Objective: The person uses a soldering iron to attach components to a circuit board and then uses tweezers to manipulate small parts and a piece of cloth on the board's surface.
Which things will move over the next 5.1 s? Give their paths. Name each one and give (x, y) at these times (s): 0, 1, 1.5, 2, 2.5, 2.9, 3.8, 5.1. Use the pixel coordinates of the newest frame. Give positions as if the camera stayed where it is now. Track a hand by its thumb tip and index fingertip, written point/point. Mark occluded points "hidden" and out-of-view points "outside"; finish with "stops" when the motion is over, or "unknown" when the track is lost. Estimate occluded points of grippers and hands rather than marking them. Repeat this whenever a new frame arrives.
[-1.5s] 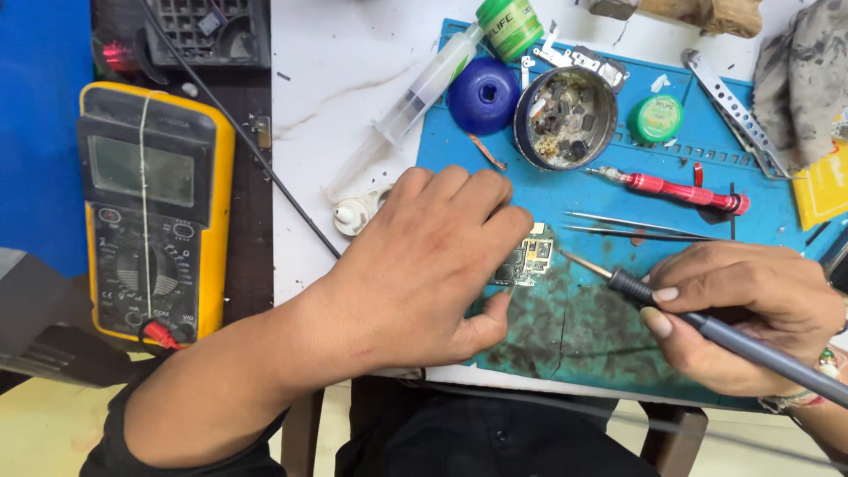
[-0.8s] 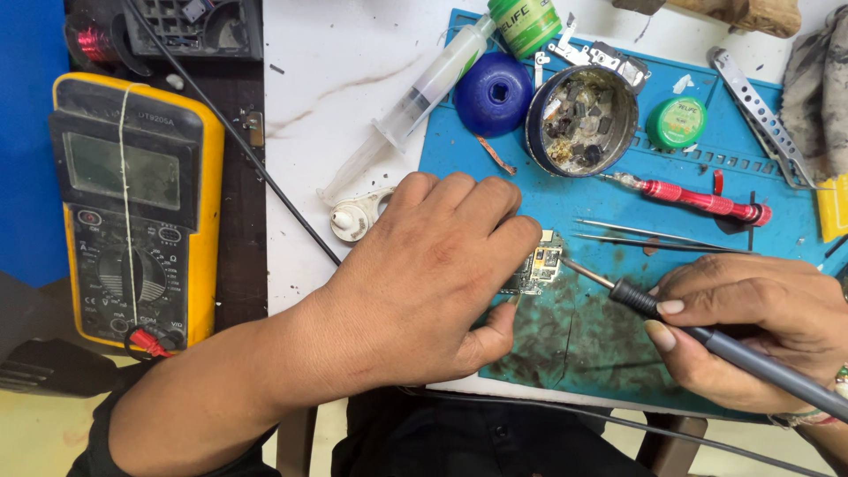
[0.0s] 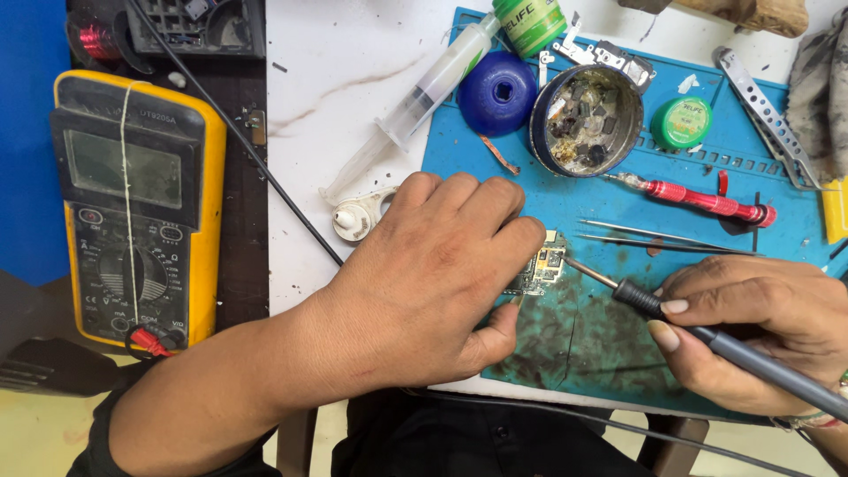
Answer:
grey soldering iron: (712, 338) (719, 341) (713, 342) (708, 344) (704, 353) (696, 356) (698, 355) (705, 351)
small circuit board: (535, 264) (537, 250) (529, 243) (524, 240) (530, 243) (532, 242) (536, 239) (526, 261)
left hand: (499, 312)/(522, 243) (510, 308)/(536, 216) (517, 302)/(500, 206) (515, 303)/(492, 192) (512, 301)/(504, 198) (512, 297)/(516, 195) (514, 295)/(525, 194) (517, 310)/(507, 223)
right hand: (658, 321)/(680, 306) (671, 323)/(692, 314) (662, 321)/(682, 312) (659, 324)/(679, 309) (651, 332)/(671, 318) (644, 335)/(657, 316) (643, 332)/(659, 315) (657, 329)/(675, 310)

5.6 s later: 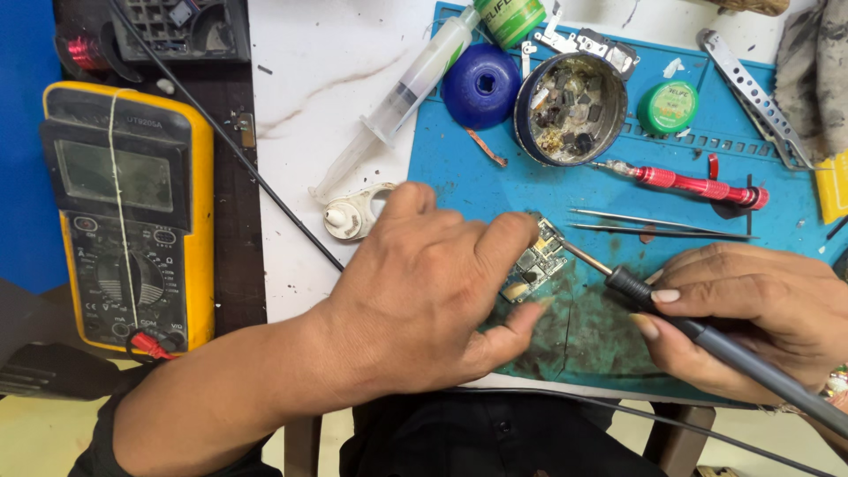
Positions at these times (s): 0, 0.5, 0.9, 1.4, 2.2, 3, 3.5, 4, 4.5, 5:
small circuit board: (531, 260) (533, 272) (535, 280) stops
left hand: (530, 314)/(518, 228) (523, 342)/(508, 265) (521, 335)/(524, 249) stops
right hand: (640, 314)/(670, 286) (646, 314)/(660, 290) (632, 319)/(655, 293) (630, 319)/(649, 295) stops

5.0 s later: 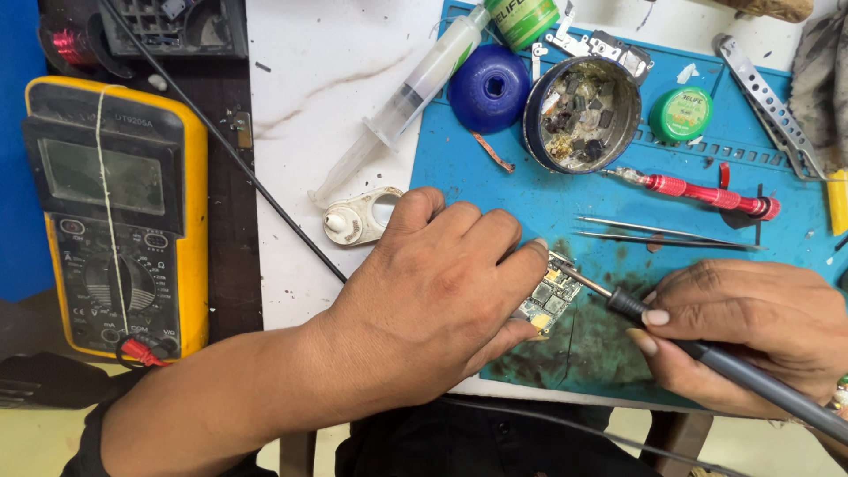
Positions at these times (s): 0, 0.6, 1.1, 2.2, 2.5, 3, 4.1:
grey soldering iron: (701, 350) (699, 348) (697, 348) (699, 349) (698, 350) (698, 349) (746, 363)
left hand: (527, 343)/(533, 262) (526, 343)/(531, 262) (527, 342)/(533, 262) (525, 341)/(531, 261) (526, 342)/(532, 262) (526, 342)/(532, 262) (539, 325)/(535, 241)
right hand: (644, 335)/(655, 308) (642, 331)/(655, 305) (643, 333)/(655, 305) (643, 333)/(656, 306) (644, 333)/(658, 306) (646, 335)/(658, 306) (686, 320)/(706, 319)

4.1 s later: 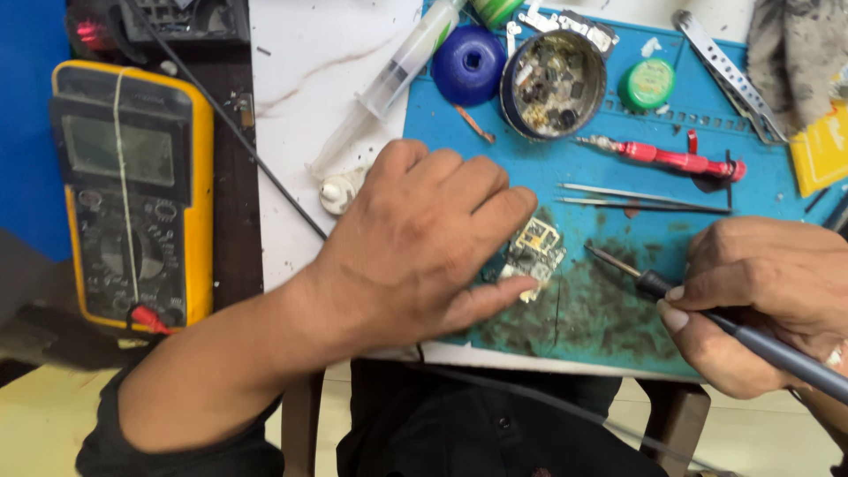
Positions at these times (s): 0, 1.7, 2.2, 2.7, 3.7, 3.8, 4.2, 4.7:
small circuit board: (529, 258) (524, 247) (524, 247) (524, 247) (533, 238) (535, 232) (537, 225) (539, 226)
metal tweezers: (643, 200) (643, 200) (643, 200) (643, 200) (643, 200) (643, 200) (643, 200) (670, 179)
right hand: (671, 293)/(688, 288) (590, 278)/(620, 231) (590, 275)/(622, 241) (619, 257)/(657, 221) (750, 187)/(794, 148) (747, 190)/(785, 153) (757, 188)/(786, 161) (651, 171)/(671, 143)

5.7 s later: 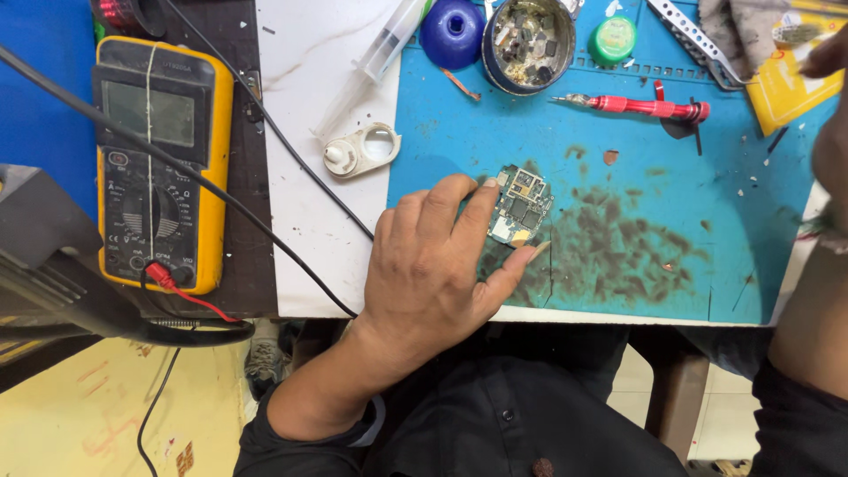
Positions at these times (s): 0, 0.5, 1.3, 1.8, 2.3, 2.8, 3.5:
small circuit board: (519, 207) (517, 206) (516, 209) (508, 202) (500, 203) (501, 200) (492, 196)
metal tweezers: hidden hidden hidden (670, 278) (601, 231) (606, 228) (599, 215)
stained grey cloth: (737, 32) (737, 32) (684, 99) (542, 229) (534, 210) (514, 191) (493, 155)
left hand: (524, 253)/(491, 185) (524, 253)/(489, 183) (536, 257)/(495, 180) (515, 269)/(515, 230) (545, 292)/(519, 261) (542, 273)/(513, 245) (536, 251)/(507, 231)
right hand: (789, 71)/(801, 29) (772, 83)/(788, 54) (729, 163)/(748, 141) (631, 301)/(635, 269) (590, 250)/(585, 225) (584, 247)/(582, 214) (574, 228)/(575, 201)

